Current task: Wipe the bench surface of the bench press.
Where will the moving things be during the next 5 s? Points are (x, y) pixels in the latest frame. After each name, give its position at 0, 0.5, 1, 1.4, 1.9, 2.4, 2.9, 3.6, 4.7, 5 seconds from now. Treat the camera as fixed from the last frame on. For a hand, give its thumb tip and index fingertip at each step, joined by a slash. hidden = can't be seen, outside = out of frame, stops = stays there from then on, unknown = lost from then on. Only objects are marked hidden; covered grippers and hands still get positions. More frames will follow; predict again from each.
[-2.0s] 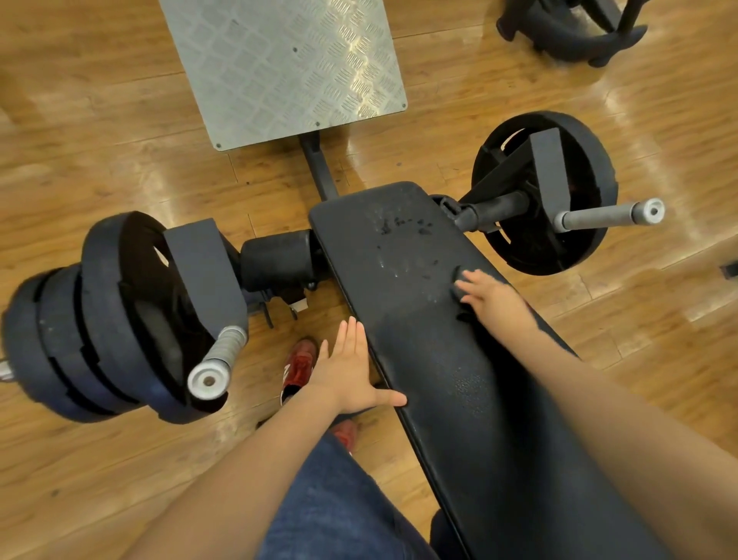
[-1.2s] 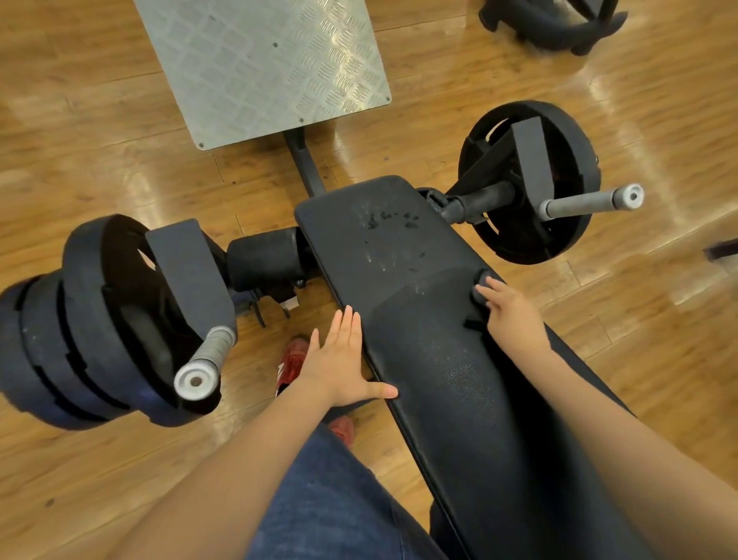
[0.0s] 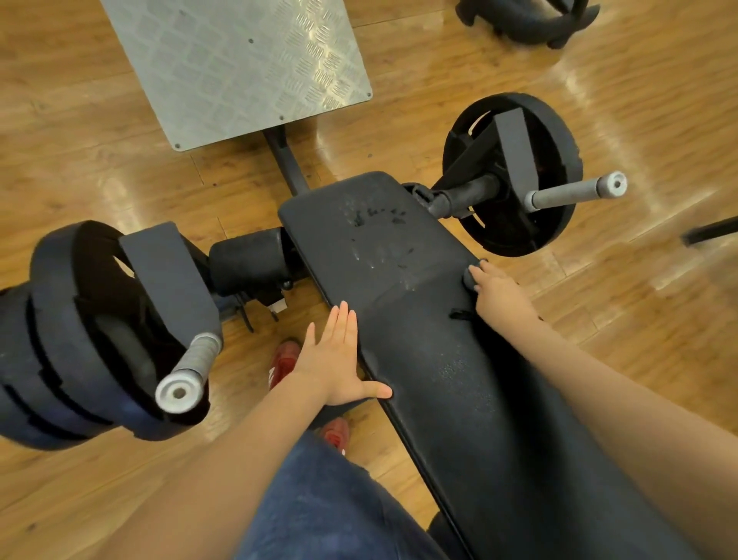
dark gray and green towel: (473, 283) (458, 265) (415, 264) (356, 312) (351, 279) (341, 277) (344, 256) (338, 253) (356, 214) (333, 214)
left hand: (391, 385)/(354, 307) (388, 373)/(336, 302) (386, 350)/(330, 283) (383, 350)/(332, 285) (386, 352)/(330, 284) (366, 313)/(322, 271) (371, 313)/(321, 267) (364, 283)/(316, 244) (366, 270)/(317, 234) (365, 269)/(318, 235)
right hand: (482, 288)/(473, 267) (469, 278)/(456, 260) (431, 274)/(407, 252) (359, 327)/(338, 292) (363, 290)/(341, 268) (354, 288)/(332, 263) (357, 271)/(337, 255) (350, 259)/(325, 237) (370, 222)/(352, 209) (337, 223)/(323, 207)

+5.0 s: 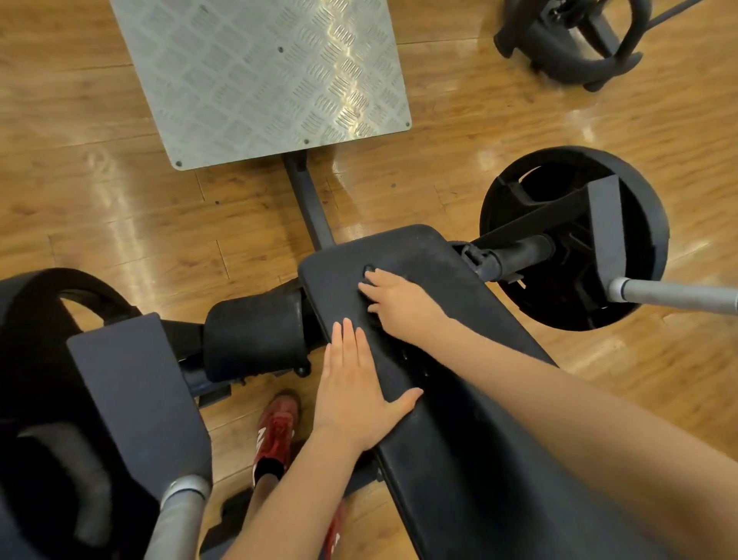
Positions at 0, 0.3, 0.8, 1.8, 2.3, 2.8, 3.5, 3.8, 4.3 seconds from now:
dark gray and green towel: (372, 285) (418, 254) (419, 243) (442, 254) (486, 313) (421, 360) (404, 360) (401, 381) (397, 388)
left hand: (419, 381)/(355, 318) (420, 382)/(356, 317) (419, 385)/(356, 317) (415, 380)/(354, 318) (417, 381)/(356, 320) (419, 435)/(355, 347) (415, 429)/(354, 353) (412, 426)/(342, 357) (411, 424)/(331, 360)
right hand: (377, 299)/(360, 274) (428, 259)/(415, 246) (434, 251)/(411, 234) (456, 262)/(440, 245) (495, 318)/(483, 292) (445, 369)/(410, 341) (421, 368)/(390, 334) (414, 384)/(386, 354) (424, 406)/(391, 387)

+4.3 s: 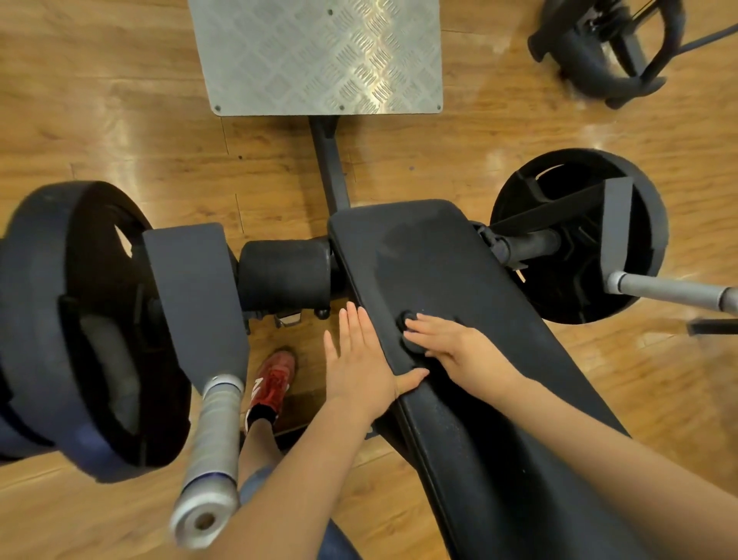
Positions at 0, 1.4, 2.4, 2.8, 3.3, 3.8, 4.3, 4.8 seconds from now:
dark gray and green towel: (413, 334) (418, 234) (391, 218) (343, 219) (356, 258) (404, 207) (442, 216) (446, 217)
left hand: (424, 364)/(356, 302) (412, 312)/(362, 271) (402, 285)/(347, 249) (399, 284)/(337, 253) (399, 285)/(327, 259) (398, 283)/(344, 249) stops
right hand: (435, 352)/(407, 332) (424, 235)/(417, 226) (406, 223)/(387, 211) (356, 218)/(340, 207) (370, 260)/(343, 250) (416, 208)/(400, 197) (435, 226)/(439, 204) (434, 221)/(441, 205)

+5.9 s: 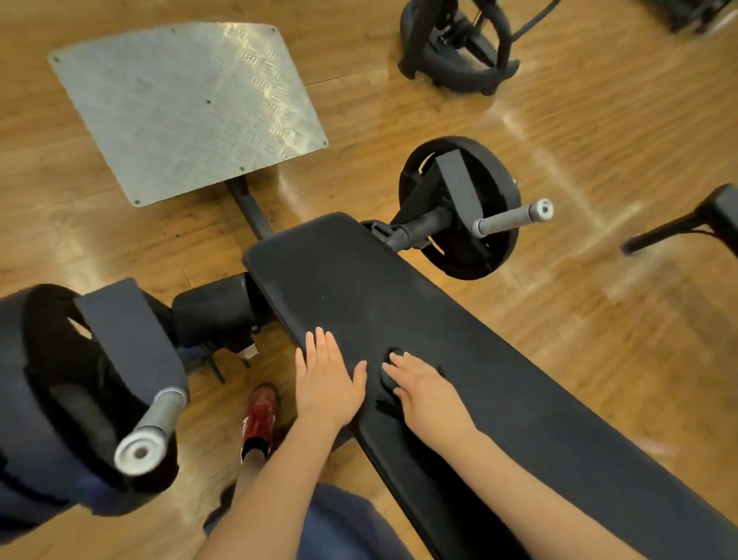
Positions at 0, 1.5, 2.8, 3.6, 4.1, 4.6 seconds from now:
dark gray and green towel: (393, 374) (536, 543) (366, 333) (416, 412) outside outside
left hand: (360, 355)/(325, 326) (442, 481)/(458, 416) (324, 361)/(304, 303) (348, 422)/(348, 343) outside/(439, 485) outside
right hand: (394, 376)/(381, 346) outside/(545, 503) (368, 343)/(370, 307) (415, 431)/(416, 382) outside outside

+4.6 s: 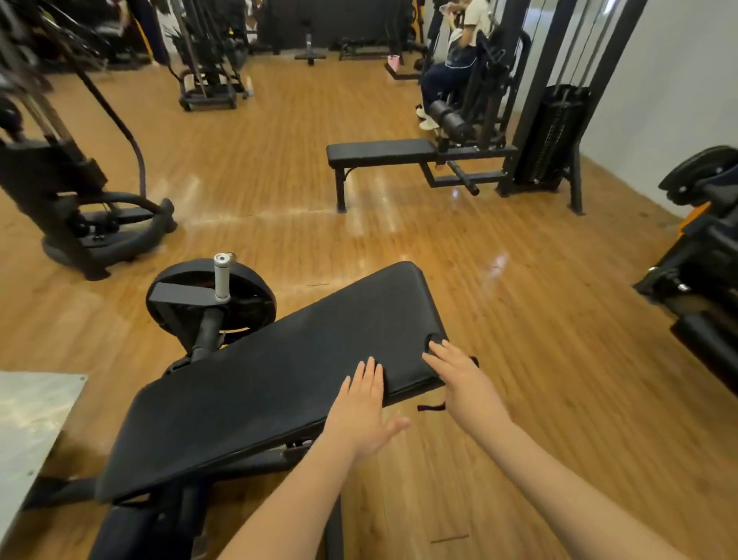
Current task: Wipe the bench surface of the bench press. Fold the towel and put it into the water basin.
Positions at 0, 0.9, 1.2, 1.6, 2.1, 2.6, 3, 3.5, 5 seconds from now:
dark gray and green towel: (439, 354) (432, 337) (429, 373) (439, 380) (577, 458) outside outside hidden hidden
left hand: (408, 410)/(378, 358) (430, 406)/(399, 337) (426, 409)/(400, 338) (431, 433)/(396, 370) (567, 468)/(542, 404) outside/(714, 521) outside unknown
right hand: (448, 373)/(423, 339) (434, 358)/(422, 332) (432, 406)/(418, 366) (447, 394)/(432, 362) (588, 461)/(566, 422) outside outside unknown

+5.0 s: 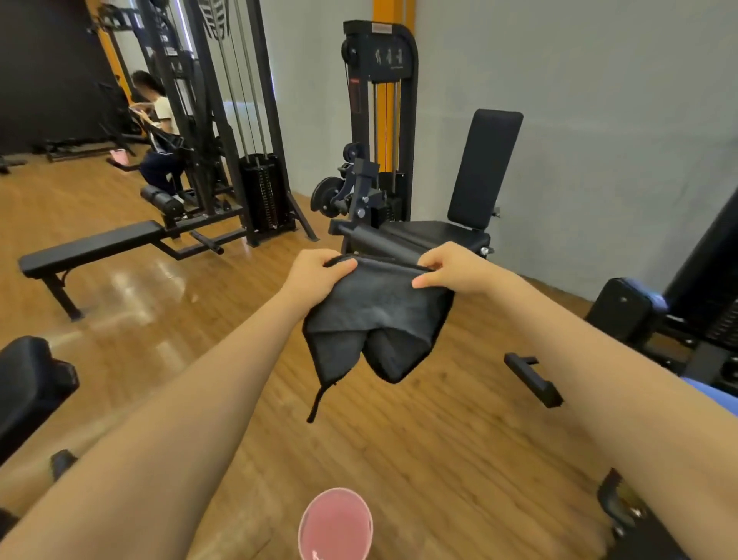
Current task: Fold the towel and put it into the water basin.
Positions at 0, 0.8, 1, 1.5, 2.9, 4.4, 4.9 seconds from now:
dark gray and green towel: (376, 312) (385, 358) (353, 366) (327, 422) (312, 402) (329, 450) (327, 489)
left hand: (351, 258)/(349, 273) (347, 365)/(342, 368) (317, 349)/(325, 347) (301, 406)/(311, 404) (272, 391)/(270, 382) (318, 440)/(321, 442) (312, 486)/(312, 486)
right hand: (408, 282)/(433, 282) (406, 306)/(410, 323) (380, 349)/(377, 341) (359, 392)/(350, 392) (350, 373)/(347, 379) (340, 435)/(339, 437) (336, 481)/(334, 469)

